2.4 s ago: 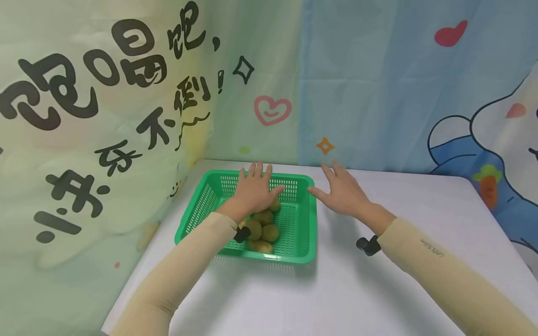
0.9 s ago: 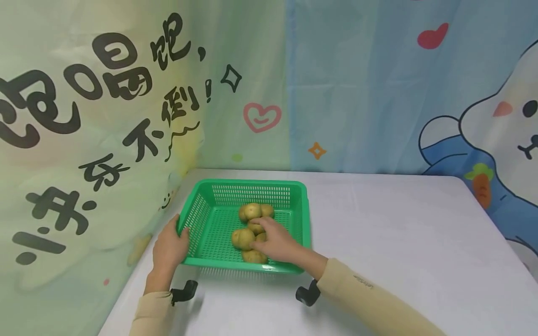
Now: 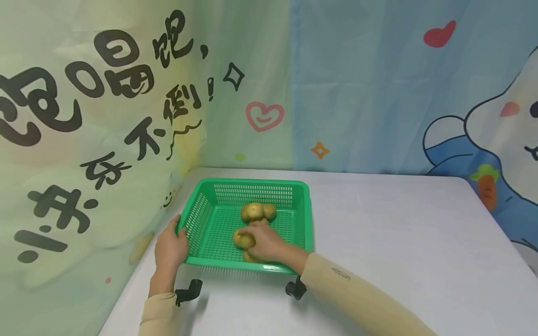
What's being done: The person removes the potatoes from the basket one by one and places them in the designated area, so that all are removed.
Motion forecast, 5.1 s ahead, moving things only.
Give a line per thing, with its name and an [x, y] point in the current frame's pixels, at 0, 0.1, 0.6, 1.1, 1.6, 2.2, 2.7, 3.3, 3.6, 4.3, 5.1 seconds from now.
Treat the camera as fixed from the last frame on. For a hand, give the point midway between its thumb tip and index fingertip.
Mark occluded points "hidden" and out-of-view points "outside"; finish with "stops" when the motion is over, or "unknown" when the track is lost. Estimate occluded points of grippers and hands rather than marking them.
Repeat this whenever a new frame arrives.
small round potato: [247, 239] [247, 239] [246, 240] [246, 239] [255, 229] [292, 214] [318, 210] [330, 224] [329, 224] [324, 222] [324, 222]
right hand: [252, 239] [252, 238] [251, 239] [250, 240] [257, 227] [293, 213] [320, 207] [332, 220] [331, 219] [327, 216] [339, 217]

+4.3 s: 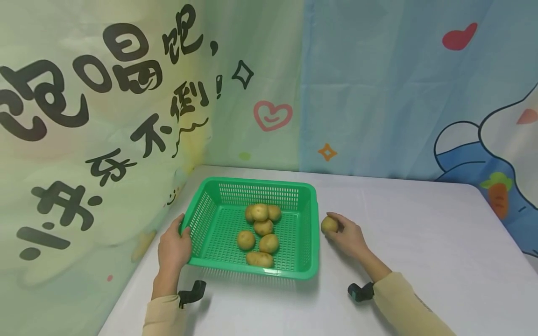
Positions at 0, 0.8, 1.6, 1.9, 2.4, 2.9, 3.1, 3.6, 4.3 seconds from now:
right hand: [333, 220] [345, 222] [300, 221] [286, 217] [273, 203] [265, 203] [263, 204] [260, 213] [263, 211]

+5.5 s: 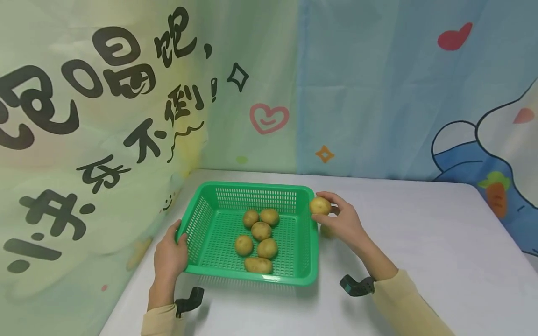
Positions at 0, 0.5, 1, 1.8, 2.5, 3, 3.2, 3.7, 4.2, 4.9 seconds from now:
pale round potato: [319, 206] [346, 222] [356, 234] stops
right hand: [320, 203] [345, 218] [356, 228] [355, 226] [356, 227] [368, 227] [362, 223] [304, 226] [274, 235] [270, 243]

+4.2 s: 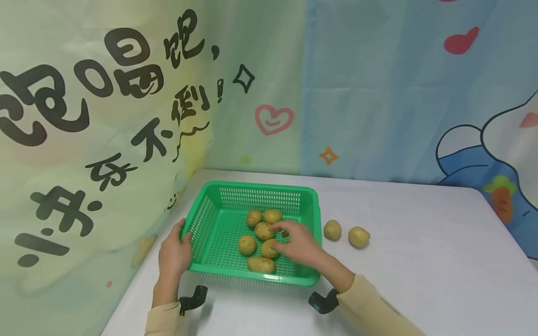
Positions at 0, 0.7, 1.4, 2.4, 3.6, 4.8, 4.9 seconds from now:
oval potato: [270, 248] [270, 250] [273, 252] [276, 242] [354, 242] [388, 243] [388, 243]
right hand: [277, 235] [273, 243] [279, 250] [279, 241] [352, 236] [388, 237] [388, 237]

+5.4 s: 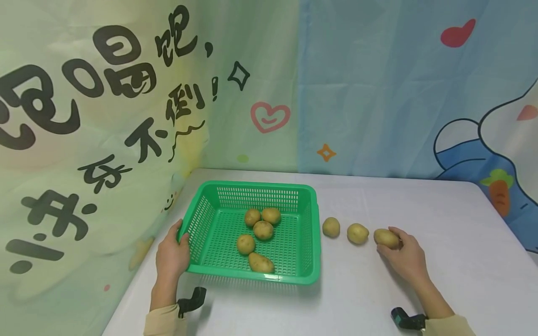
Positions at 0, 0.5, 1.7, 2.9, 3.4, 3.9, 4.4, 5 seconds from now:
long potato: [261, 263] [261, 263] [261, 263] [259, 263] [260, 262] [260, 263] [260, 252] [285, 235]
right hand: [388, 234] [388, 220] [268, 251] [265, 259] [267, 259] [265, 258] [268, 251] [291, 234]

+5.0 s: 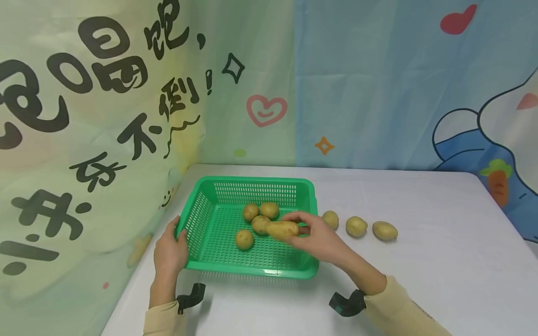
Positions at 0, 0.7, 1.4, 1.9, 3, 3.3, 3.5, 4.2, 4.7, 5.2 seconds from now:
long potato: [282, 230] [330, 231] [338, 247] [332, 247] stops
right hand: [290, 228] [337, 229] [344, 244] [337, 243] [346, 230] [328, 227] [302, 228] [250, 233] [244, 241] [248, 241]

